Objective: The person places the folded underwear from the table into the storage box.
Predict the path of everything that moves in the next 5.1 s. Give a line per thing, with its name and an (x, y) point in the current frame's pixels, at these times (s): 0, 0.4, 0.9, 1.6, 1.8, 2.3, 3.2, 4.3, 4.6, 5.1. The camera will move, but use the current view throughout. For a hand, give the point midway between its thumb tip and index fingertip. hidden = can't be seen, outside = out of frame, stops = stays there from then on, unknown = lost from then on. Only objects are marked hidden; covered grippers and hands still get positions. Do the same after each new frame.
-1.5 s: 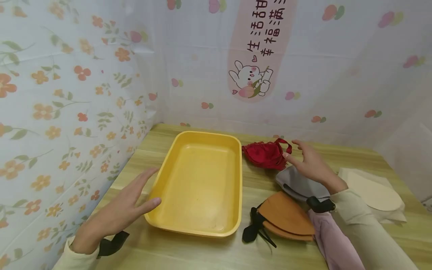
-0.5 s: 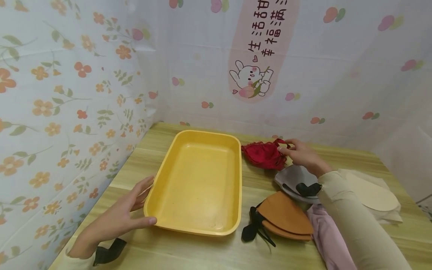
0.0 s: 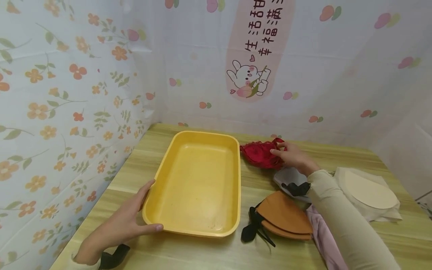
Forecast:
red lace bra: (263, 154) (262, 154) (262, 154) (260, 152) (261, 151) (265, 142) (225, 140) (199, 149) (196, 151) (195, 151)
right hand: (276, 149) (274, 153) (271, 154) (272, 156) (274, 155) (279, 145) (242, 141) (211, 152) (208, 158) (202, 160)

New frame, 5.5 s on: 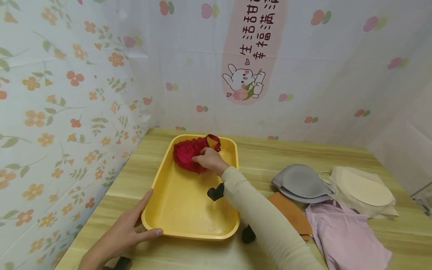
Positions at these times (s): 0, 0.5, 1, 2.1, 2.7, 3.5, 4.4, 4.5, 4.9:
right hand: (198, 157) (204, 151) (208, 160) (250, 155) (279, 166) (306, 171) (311, 185) (311, 186) (308, 190)

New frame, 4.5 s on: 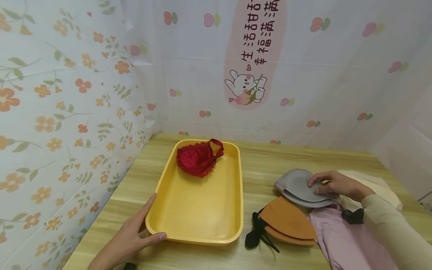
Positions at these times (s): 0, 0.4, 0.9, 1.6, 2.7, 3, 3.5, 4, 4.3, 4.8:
gray bra: (304, 187) (300, 187) (299, 183) (298, 173) (301, 140) (300, 134) (290, 126) (276, 129) (263, 131) (235, 127)
right hand: (314, 190) (312, 194) (312, 188) (311, 177) (316, 140) (316, 134) (305, 126) (291, 126) (278, 127) (252, 124)

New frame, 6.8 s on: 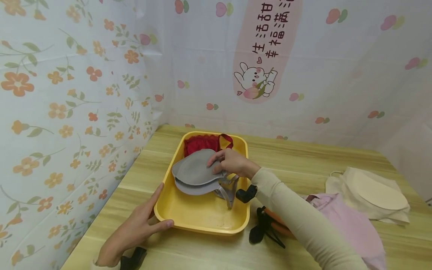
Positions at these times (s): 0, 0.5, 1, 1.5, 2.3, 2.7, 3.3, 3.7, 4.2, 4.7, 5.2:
orange bra with black straps: (276, 221) (276, 221) (276, 221) (276, 221) (276, 221) (276, 221) (276, 221) (299, 218) (296, 217) (291, 222) (292, 220)
right hand: (212, 170) (212, 176) (211, 179) (215, 171) (244, 171) (264, 183) (283, 192) (290, 195) (291, 209) (285, 210) (288, 206)

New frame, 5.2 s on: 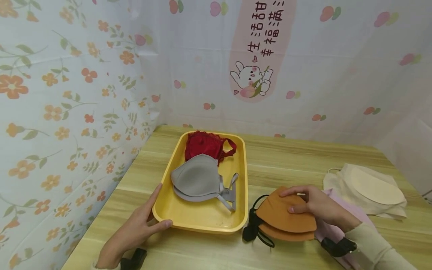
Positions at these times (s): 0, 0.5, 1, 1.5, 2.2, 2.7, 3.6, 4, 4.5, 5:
orange bra with black straps: (286, 215) (290, 210) (294, 203) (296, 190) (276, 163) (266, 153) (243, 137) (234, 133) (226, 132) (214, 137)
right hand: (286, 203) (291, 198) (295, 190) (296, 176) (280, 150) (273, 142) (253, 127) (246, 125) (237, 124) (226, 129)

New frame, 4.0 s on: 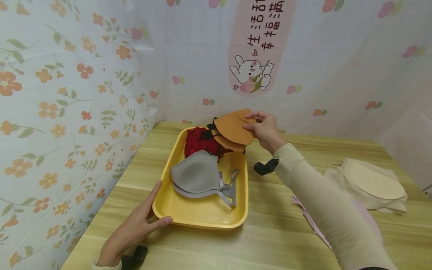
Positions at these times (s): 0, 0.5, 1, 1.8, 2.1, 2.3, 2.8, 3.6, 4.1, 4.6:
orange bra with black straps: (234, 130) (225, 128) (214, 133) (207, 139) (207, 141) stops
right hand: (246, 121) (237, 120) (226, 125) (221, 136) (221, 138) (220, 140) (219, 142) (235, 139) (254, 145) (269, 163)

